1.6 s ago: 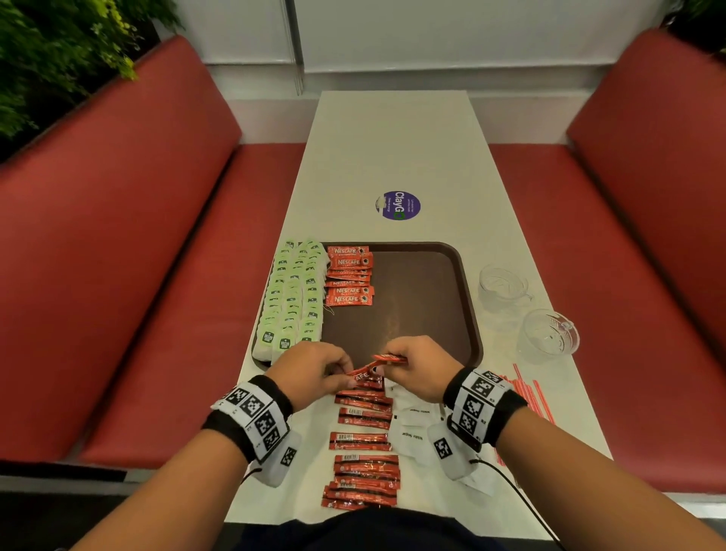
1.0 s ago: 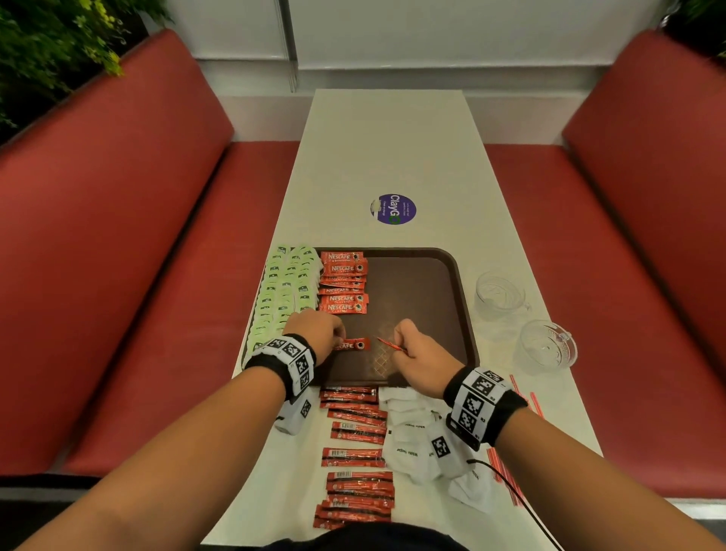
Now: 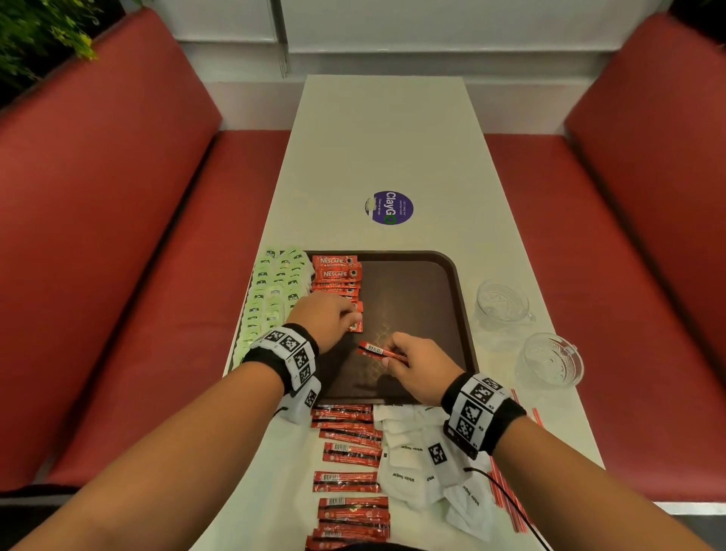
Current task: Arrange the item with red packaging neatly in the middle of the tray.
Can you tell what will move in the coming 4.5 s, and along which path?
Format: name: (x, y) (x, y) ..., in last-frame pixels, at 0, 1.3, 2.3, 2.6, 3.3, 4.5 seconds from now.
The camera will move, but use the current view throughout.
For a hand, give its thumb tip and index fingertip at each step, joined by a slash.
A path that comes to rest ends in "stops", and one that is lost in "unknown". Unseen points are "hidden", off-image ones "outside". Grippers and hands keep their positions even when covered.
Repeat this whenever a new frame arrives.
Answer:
red Nescafe sachet: (355, 326) (338, 323) stops
red Nescafe sachet: (380, 351) (348, 336) (337, 333) stops
red Nescafe sachet: hidden hidden hidden hidden (343, 428) (345, 359)
red Nescafe sachet: hidden hidden hidden hidden (350, 415) (377, 339)
left hand: (360, 313)/(353, 319) (329, 332)/(334, 334) (335, 431)/(333, 406) (332, 438)/(325, 414) (338, 421)/(335, 411) (337, 352)/(339, 347)
right hand: (382, 358)/(382, 358) (395, 398)/(386, 397) (362, 437)/(359, 413) (355, 440)/(353, 417) (354, 421)/(362, 423) (380, 348)/(383, 340)

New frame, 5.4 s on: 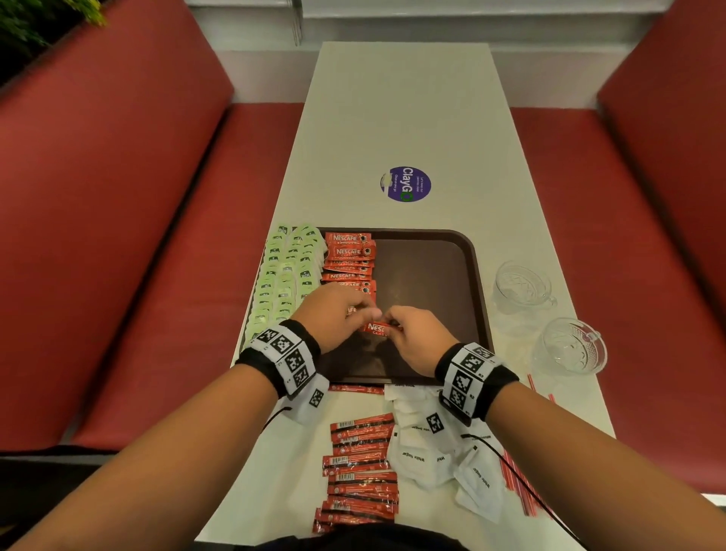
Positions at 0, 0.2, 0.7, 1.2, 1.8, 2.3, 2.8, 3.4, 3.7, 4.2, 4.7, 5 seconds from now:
red Nescafe sachet: (377, 328) (375, 325) (356, 341) (359, 326) (349, 318) (349, 318) (349, 318) (349, 318) (349, 318) (349, 318) hidden hidden
red Nescafe sachet: (356, 389) (356, 389) (356, 389) (356, 389) (356, 389) (342, 396) (327, 390) (341, 359) (353, 346) stops
red Nescafe sachet: hidden hidden hidden hidden hidden (341, 421) (340, 422) (364, 362) (384, 339) (395, 335) (383, 337) (370, 333)
left hand: (377, 308)/(374, 315) (361, 323)/(362, 321) (345, 343)/(343, 334) (350, 334)/(351, 326) (341, 409)/(341, 397) (335, 408)/(331, 398) (311, 396)/(318, 389) (344, 360)/(348, 352) (342, 345)/(343, 338) (341, 348)/(341, 337) (371, 320)/(364, 319) (357, 327)/(359, 326)
right hand: (383, 326)/(380, 329) (380, 329)/(375, 323) (393, 382)/(392, 375) (392, 381)/(394, 378) (367, 432)/(369, 413) (368, 421)/(370, 420) (361, 412)/(363, 407) (362, 367)/(360, 364) (379, 347)/(386, 341) (390, 339)/(399, 344) (393, 338)/(391, 346) (379, 342)/(376, 330)

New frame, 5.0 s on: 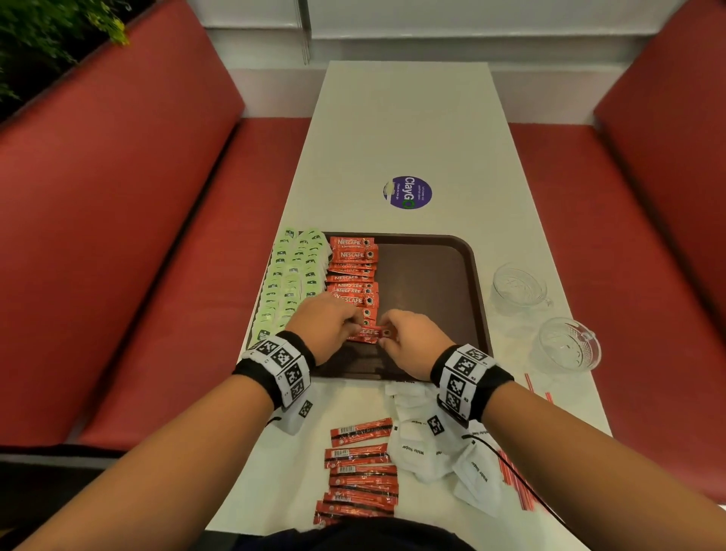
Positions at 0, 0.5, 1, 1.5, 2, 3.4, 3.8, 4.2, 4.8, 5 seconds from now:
red Nescafe sachet: (372, 329) (357, 349) (350, 350) (350, 350) (350, 350) hidden hidden hidden hidden hidden
red Nescafe sachet: hidden hidden hidden hidden hidden (389, 330) (388, 326) (380, 328) (355, 357) (358, 351)
bunch of red Nescafe sachets: (361, 471) (361, 471) (361, 471) (350, 458) (339, 408) stops
left hand: (360, 325)/(361, 324) (348, 348)/(346, 336) (364, 380)/(361, 368) (347, 480)/(348, 451) (331, 425)/(333, 415) (350, 352)/(346, 338) (347, 342)/(346, 340) (374, 328)/(374, 325) (345, 352)/(343, 342) (344, 351)/(344, 346)
right hand: (380, 338)/(378, 327) (372, 406)/(374, 383) (368, 471)/(386, 441) (366, 519)/(379, 478) (354, 433)/(356, 433) (395, 336)/(397, 334) (395, 330)/(393, 333) (380, 333)/(377, 334) (380, 376)/(383, 367) (366, 391)/(368, 378)

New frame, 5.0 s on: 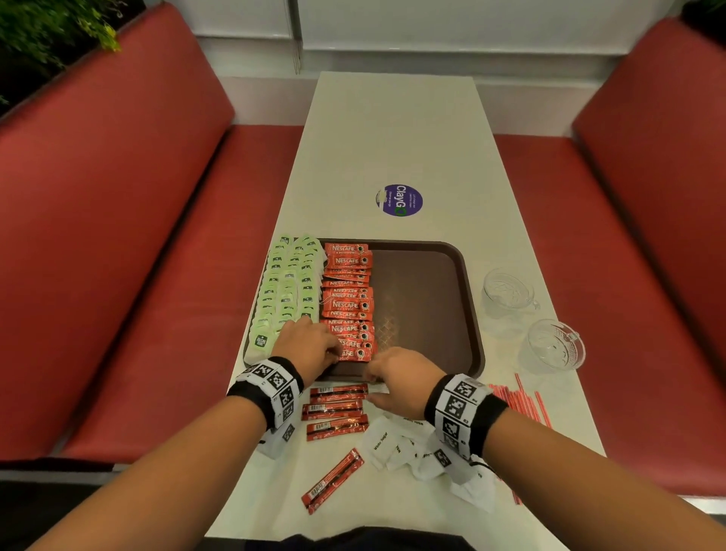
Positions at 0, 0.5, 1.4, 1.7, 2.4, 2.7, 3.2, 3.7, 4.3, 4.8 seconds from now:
red Nescafe sachet: hidden (332, 407) (329, 392) (340, 378) (355, 368) (356, 363) (360, 357) (360, 357) hidden hidden
red Nescafe sachet: hidden (334, 396) (344, 359) (351, 359) (391, 332) (383, 344) (374, 343) (353, 368) (357, 363) (342, 364)
left hand: (341, 354)/(340, 350) (326, 404)/(325, 394) (308, 383)/(313, 380) (325, 367)/(329, 367) (345, 358)/(340, 350) (345, 359)/(341, 351) (372, 346)/(372, 340) (341, 361)/(337, 357) (352, 359)/(343, 357) (340, 495)/(323, 464)
right hand: (365, 392)/(365, 380) (354, 393)/(354, 394) (362, 361)/(361, 359) (356, 371)/(361, 366) (389, 333)/(396, 339) (389, 342)/(393, 348) (375, 344)/(375, 344) (392, 376)/(391, 375) (379, 377)/(388, 377) (334, 426)/(336, 405)

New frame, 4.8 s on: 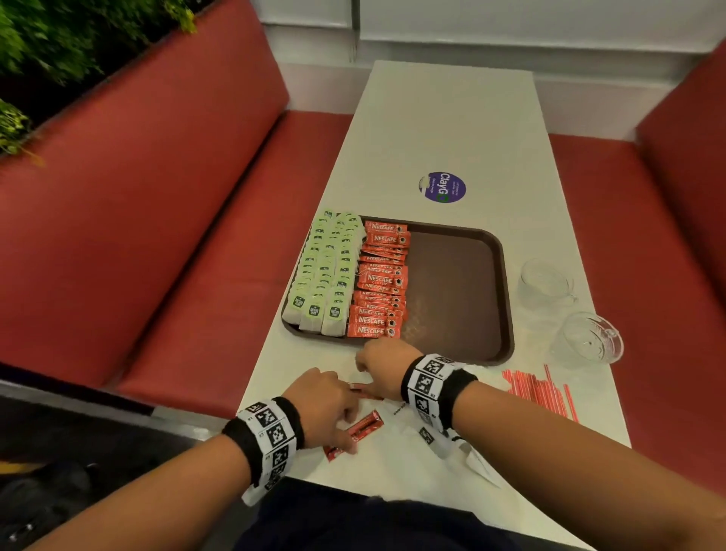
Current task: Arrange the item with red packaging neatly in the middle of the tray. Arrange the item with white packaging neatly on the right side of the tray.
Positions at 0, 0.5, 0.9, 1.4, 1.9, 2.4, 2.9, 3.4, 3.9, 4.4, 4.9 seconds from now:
red Nescafe sachet: (355, 433) (344, 385) (349, 340) (376, 329) (383, 335) (383, 331) hidden hidden hidden hidden hidden
red Nescafe sachet: (364, 390) (352, 359) (381, 329) (409, 307) (413, 308) (399, 314) (376, 335) (378, 335) (372, 333) stops
white sugar packet: hidden hidden hidden hidden hidden hidden hidden hidden hidden (446, 367) (457, 353)
left hand: (359, 448)/(346, 420) (334, 390)/(329, 388) (360, 353)/(346, 345) (371, 315)/(366, 314) (375, 322)/(370, 320) (393, 292)/(378, 313) (364, 328)/(365, 322) (364, 327)/(364, 319) (374, 321)/(371, 315) (433, 361)/(431, 360) (449, 341)/(442, 343)
right hand: (360, 386)/(363, 369) (369, 364)/(367, 359) (374, 336)/(381, 343) (404, 310)/(409, 310) (419, 314)/(419, 321) (402, 324)/(397, 318) (417, 331)/(416, 340) (409, 328)/(409, 331) (415, 325)/(414, 327) (449, 372)/(446, 358) (453, 356)/(467, 365)

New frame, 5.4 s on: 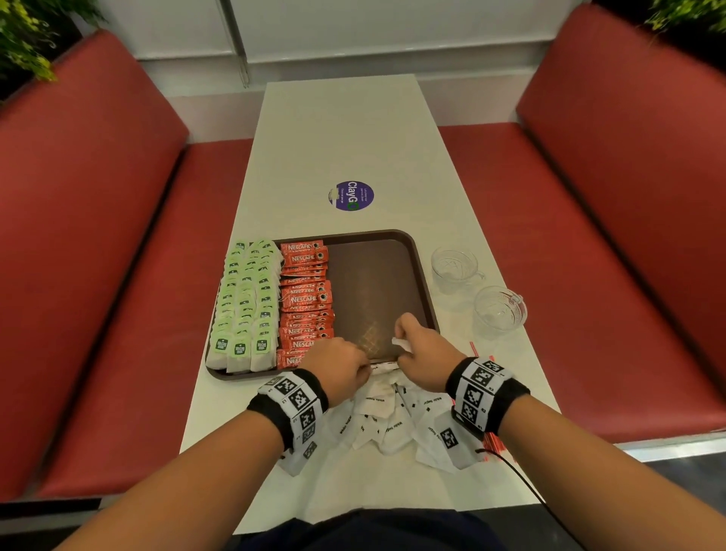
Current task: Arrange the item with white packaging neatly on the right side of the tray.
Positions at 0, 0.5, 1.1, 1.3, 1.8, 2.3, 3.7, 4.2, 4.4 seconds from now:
white sugar packet: (380, 367) (363, 298) (360, 273) (347, 245) (348, 246) (351, 245) hidden (346, 248) (346, 248)
white sugar packet: (402, 343) (372, 317) (388, 272) (391, 269) (381, 282) (373, 270) (359, 250) (347, 254) (347, 254)
left hand: (372, 363)/(363, 370) (359, 302)/(361, 311) (355, 278)/(349, 285) (340, 247)/(335, 250) (337, 244)/(334, 236) (356, 231)/(354, 231) (368, 254)/(366, 251) (387, 373)/(379, 362) (386, 354)/(383, 356)
right hand: (401, 356)/(399, 341) (350, 326)/(364, 319) (375, 277)/(379, 279) (380, 270)/(384, 269) (390, 283)/(378, 277) (381, 269)/(385, 266) (395, 352)/(388, 351) (394, 365)/(393, 371) (392, 362)/(399, 361)

